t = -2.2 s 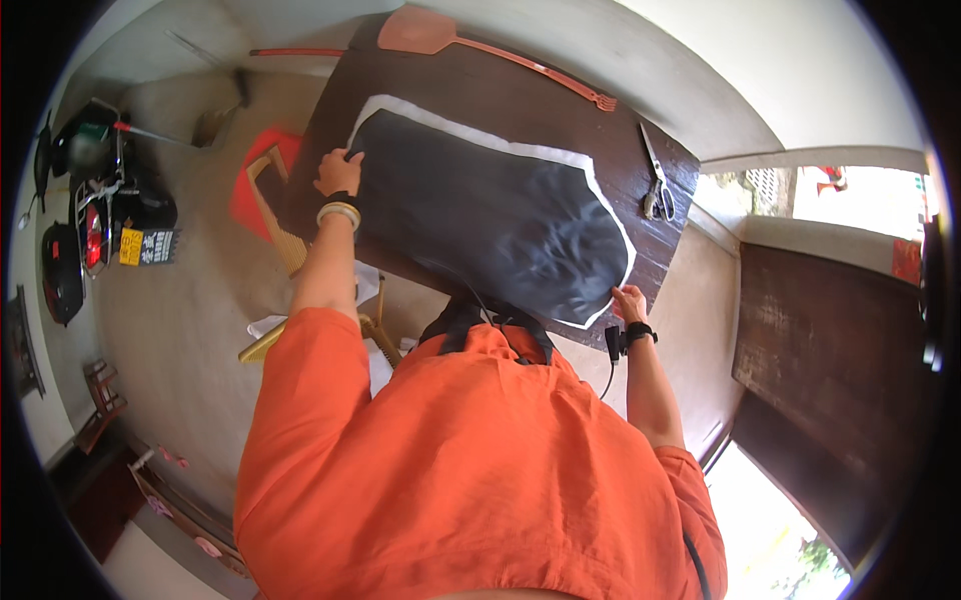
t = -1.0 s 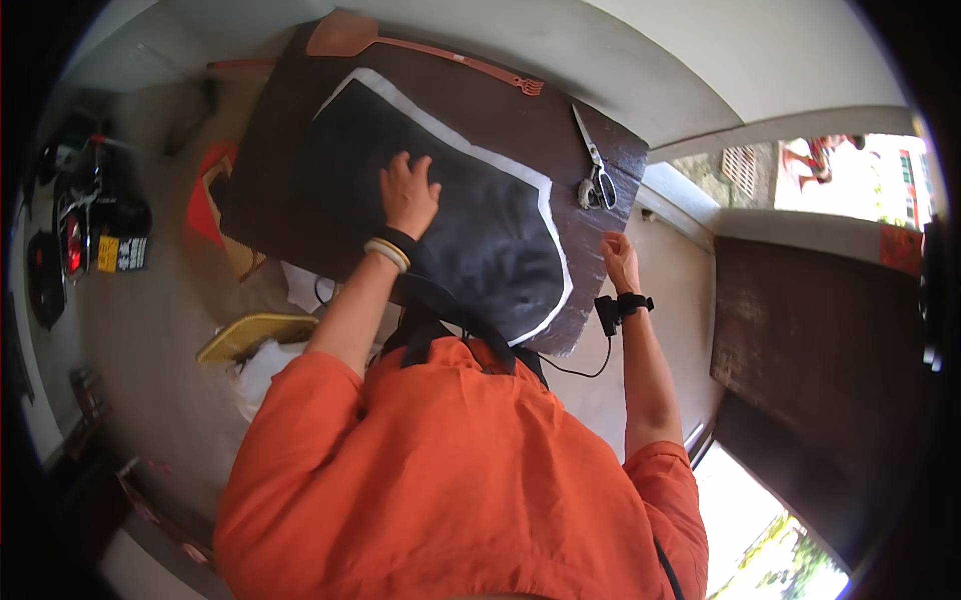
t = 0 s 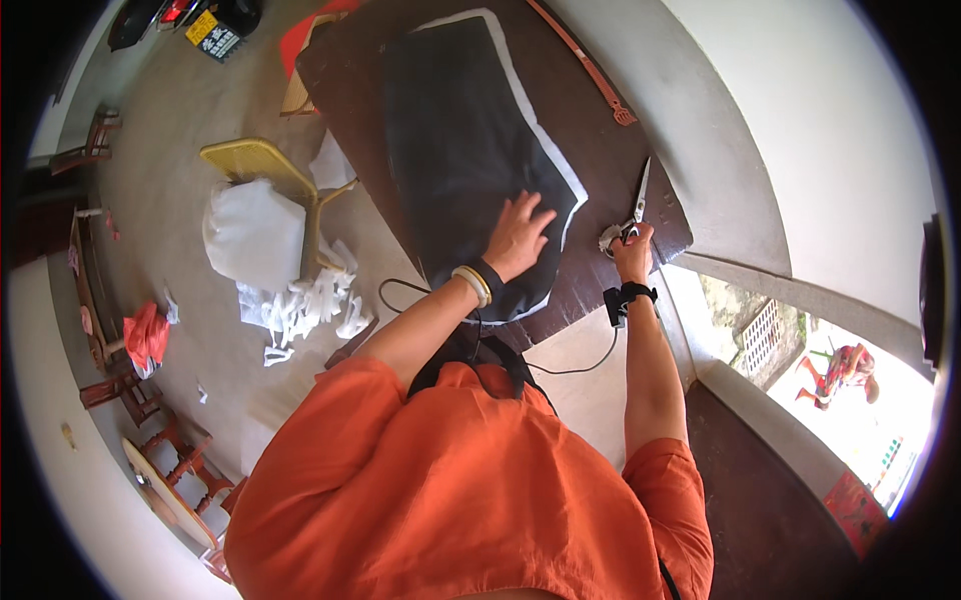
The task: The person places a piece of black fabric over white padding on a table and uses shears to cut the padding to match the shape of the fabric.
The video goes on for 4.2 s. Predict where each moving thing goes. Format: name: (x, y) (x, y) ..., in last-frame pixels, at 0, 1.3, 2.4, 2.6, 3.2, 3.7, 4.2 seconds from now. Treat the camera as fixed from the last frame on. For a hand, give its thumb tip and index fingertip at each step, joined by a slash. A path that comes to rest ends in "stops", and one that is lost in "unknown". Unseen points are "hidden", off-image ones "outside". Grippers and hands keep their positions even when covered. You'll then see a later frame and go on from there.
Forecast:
metal shears: (635, 217) (597, 244) (567, 203) (567, 202) (559, 191) (549, 178) (537, 163)
left hand: (546, 240)/(554, 212) (533, 227)/(540, 169) (534, 229)/(528, 157) (535, 228)/(526, 156) (503, 163)/(508, 101) (506, 165)/(502, 99) unknown
right hand: (618, 235)/(637, 220) (588, 270)/(594, 236) (556, 216)/(564, 194) (554, 218)/(563, 194) (546, 207)/(558, 185) (535, 198)/(551, 180) (522, 181)/(539, 167)

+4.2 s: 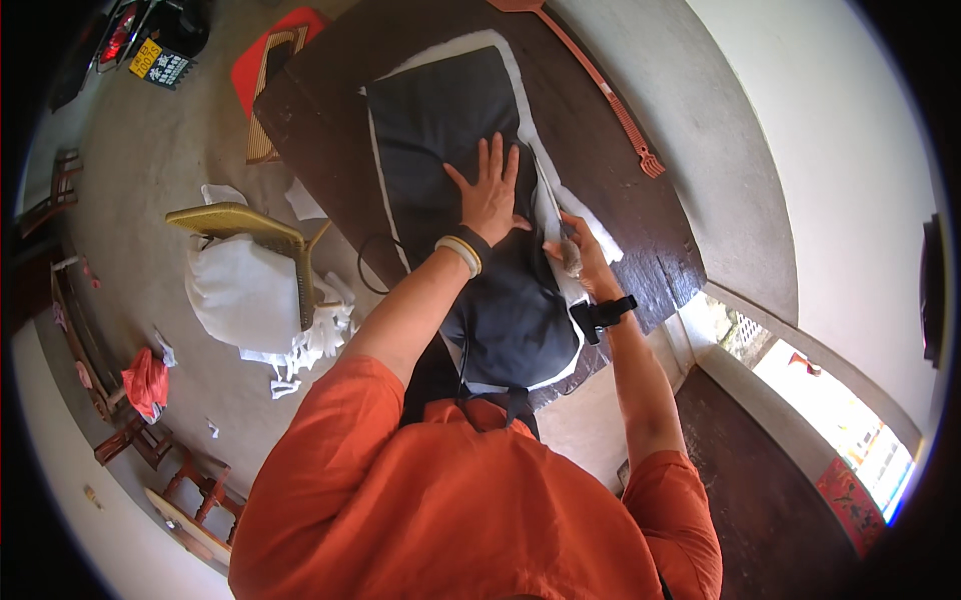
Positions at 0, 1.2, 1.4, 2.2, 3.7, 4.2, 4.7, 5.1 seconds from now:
black fabric piece: (468, 217) (485, 230) (490, 230) (468, 224) stops
white padding sheet: (527, 129) (530, 149) (540, 156) (495, 74) stops
metal shears: (562, 228) (635, 398) (623, 406) (591, 354) (564, 252) (582, 244) (544, 202) (548, 197)
white padding strip: (589, 222) (589, 222) (589, 222) (589, 222) (581, 202) (585, 188) stops
right hand: (544, 244)/(557, 217) (618, 407)/(647, 380) (605, 416)/(629, 395) (559, 373)/(607, 350) (568, 277)/(571, 245) (574, 270)/(581, 230) (522, 201)/(537, 170) (524, 194)/(542, 171)

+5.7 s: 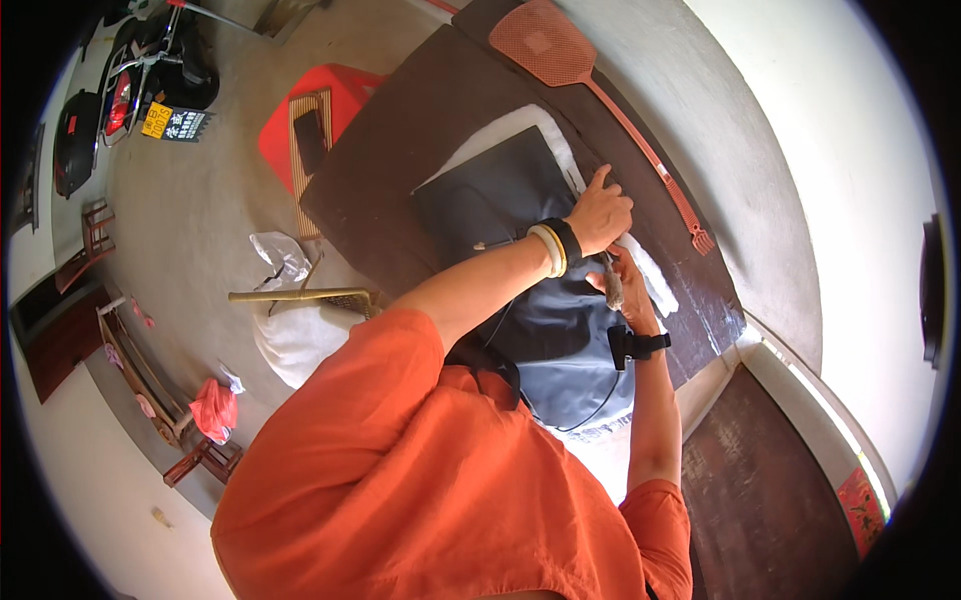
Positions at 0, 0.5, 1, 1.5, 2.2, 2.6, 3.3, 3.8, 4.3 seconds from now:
metal shears: (611, 277) (606, 270) (596, 257) (574, 204) (559, 179) (550, 164) (548, 180) (627, 234) (669, 359)
white padding strip: (638, 258) (643, 260) (646, 242) (654, 242) (653, 241) (643, 242) (633, 249) (534, 73) (459, 74)
left hand: (616, 223)/(615, 229) (624, 222)/(624, 227) (631, 205)/(630, 211) (638, 209)/(633, 217) (637, 209)/(633, 216) (625, 223)/(623, 225) (644, 254)/(650, 247) (531, 37)/(529, 30) (402, 24)/(403, 28)
right hand: (587, 271)/(601, 243) (584, 265)/(598, 231) (580, 254)/(589, 230) (572, 243)/(578, 212) (568, 216)/(572, 188) (561, 198)/(571, 172) (552, 196)/(564, 168) (607, 249)/(644, 218) (647, 365)/(676, 355)

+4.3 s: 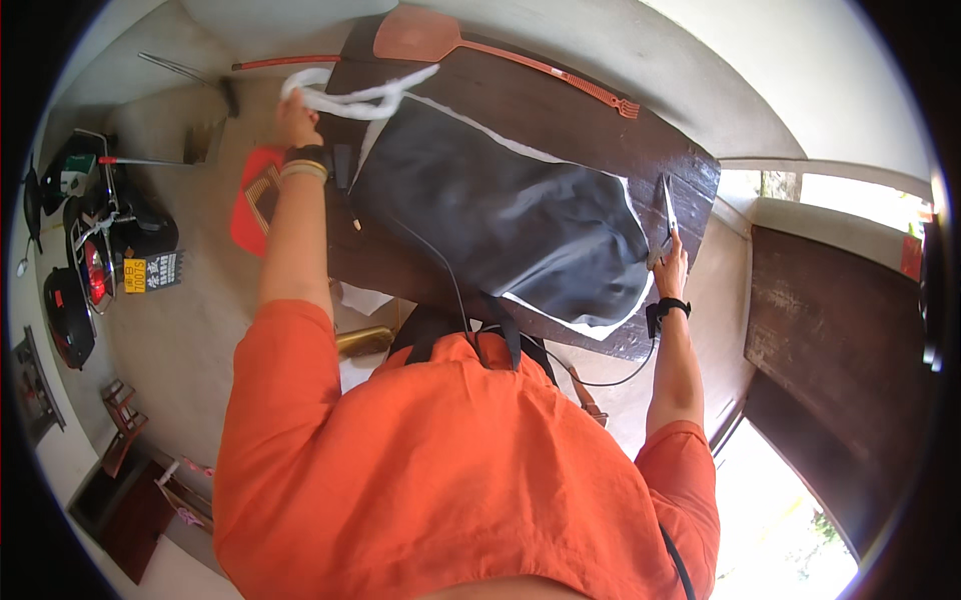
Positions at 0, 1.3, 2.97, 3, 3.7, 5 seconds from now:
black fabric piece: (499, 217) (497, 218) (466, 441) (471, 453) (607, 541) (564, 454)
white padding sheet: (518, 148) (515, 142) (401, 455) (406, 472) hidden hidden
metal shears: (668, 228) (653, 243) stops
left hand: (296, 86)/(299, 89) (338, 175)/(318, 161) (481, 479)/(467, 469) (487, 495)/(472, 486) (606, 522)/(599, 515) (594, 514)/(579, 514)
right hand: (658, 251)/(676, 226) (613, 282)/(632, 285) (565, 384)/(540, 384) (564, 395)/(539, 396) (643, 503)/(649, 494) (542, 423)/(539, 425)

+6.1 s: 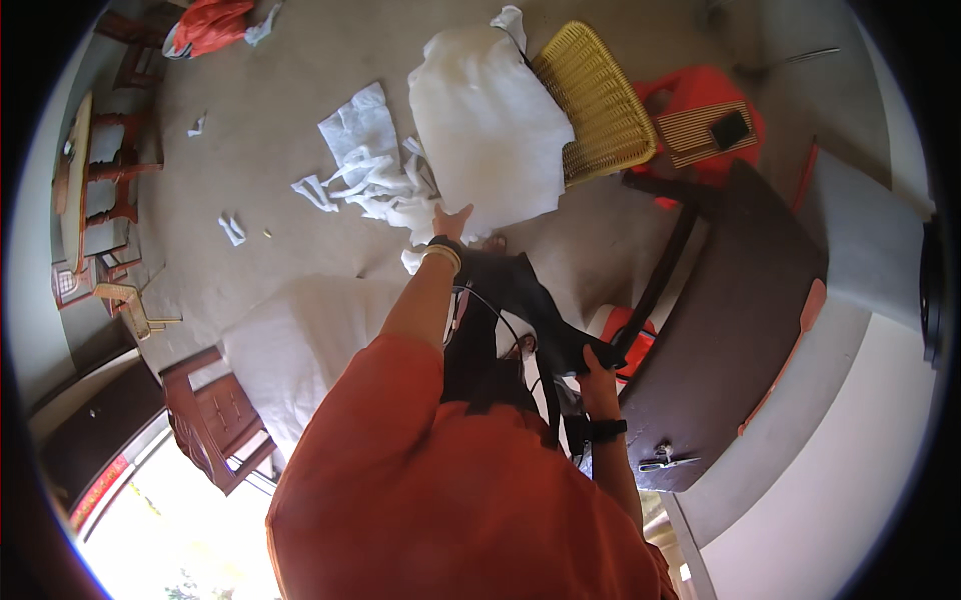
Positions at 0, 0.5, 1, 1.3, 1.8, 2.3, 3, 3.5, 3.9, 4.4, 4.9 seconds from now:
black fabric piece: (538, 307) (563, 276) (528, 239) (528, 262) (542, 246) (578, 324) (607, 394) (564, 439) (730, 466) (719, 500) (690, 376)
white padding sheet: (490, 132) (508, 120) (504, 108) (495, 104) (553, 83) (685, 206) (772, 432) (745, 413) (821, 484) stops
left hand: (473, 204)/(437, 199) (488, 194)/(483, 170) (469, 171)/(462, 155) (470, 166)/(456, 150) (512, 159)/(515, 155) (526, 102)/(540, 107) (761, 302)/(767, 293) (696, 305)/(679, 298) (721, 391)/(714, 389) (699, 398)/(696, 396) (725, 312)/(735, 320)
right hand: (586, 347)/(582, 344) (565, 295)/(568, 287) (537, 243)/(532, 235) (549, 286)/(544, 279) (579, 212)/(561, 213) (680, 346)/(680, 326) (640, 463)/(639, 455) (572, 463)/(564, 457) (737, 487)/(735, 473) (711, 576)/(714, 566) (630, 460)/(624, 455)

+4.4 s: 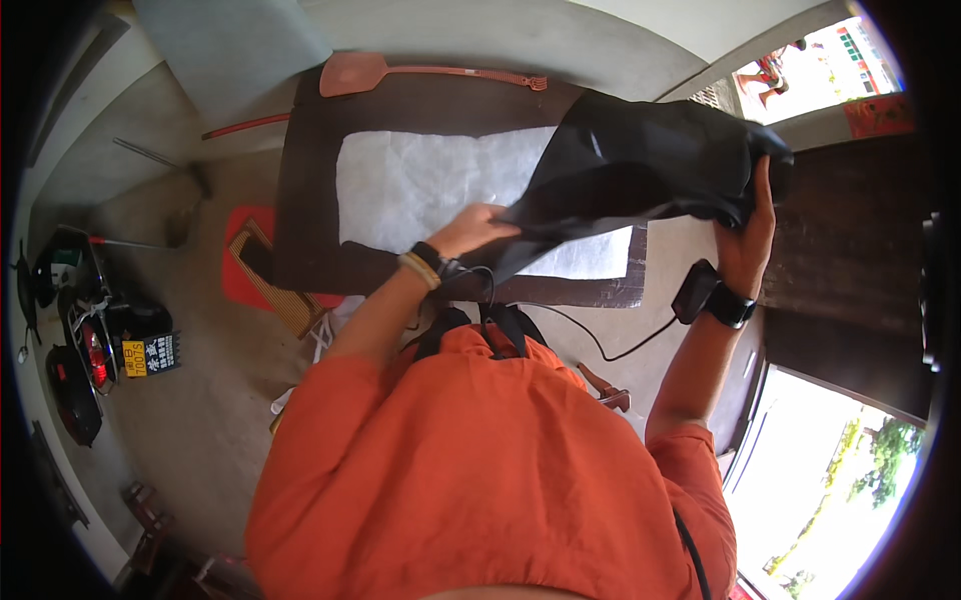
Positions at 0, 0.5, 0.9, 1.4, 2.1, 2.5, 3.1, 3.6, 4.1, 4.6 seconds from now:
black fabric piece: (631, 165) (500, 209) (497, 213) (553, 181) (580, 179) (599, 173) (490, 182) (470, 211) (454, 215) (476, 206)
left hand: (512, 229)/(513, 222) (414, 221)/(417, 194) (474, 205)/(471, 199) (477, 167)/(482, 166) (525, 183)/(527, 186) (531, 167)/(541, 178) (417, 192)/(378, 170) (422, 211)/(380, 199) (415, 226)/(369, 214) (411, 236)/(383, 240)
right hand: (750, 167)/(734, 143) (617, 221)/(615, 221) (618, 229)/(613, 231) (630, 192)/(617, 184) (646, 160)/(631, 148) (669, 164)/(652, 145) (616, 210)/(612, 208) (614, 232)/(616, 213) (545, 200)/(545, 195) (602, 162)/(607, 150)

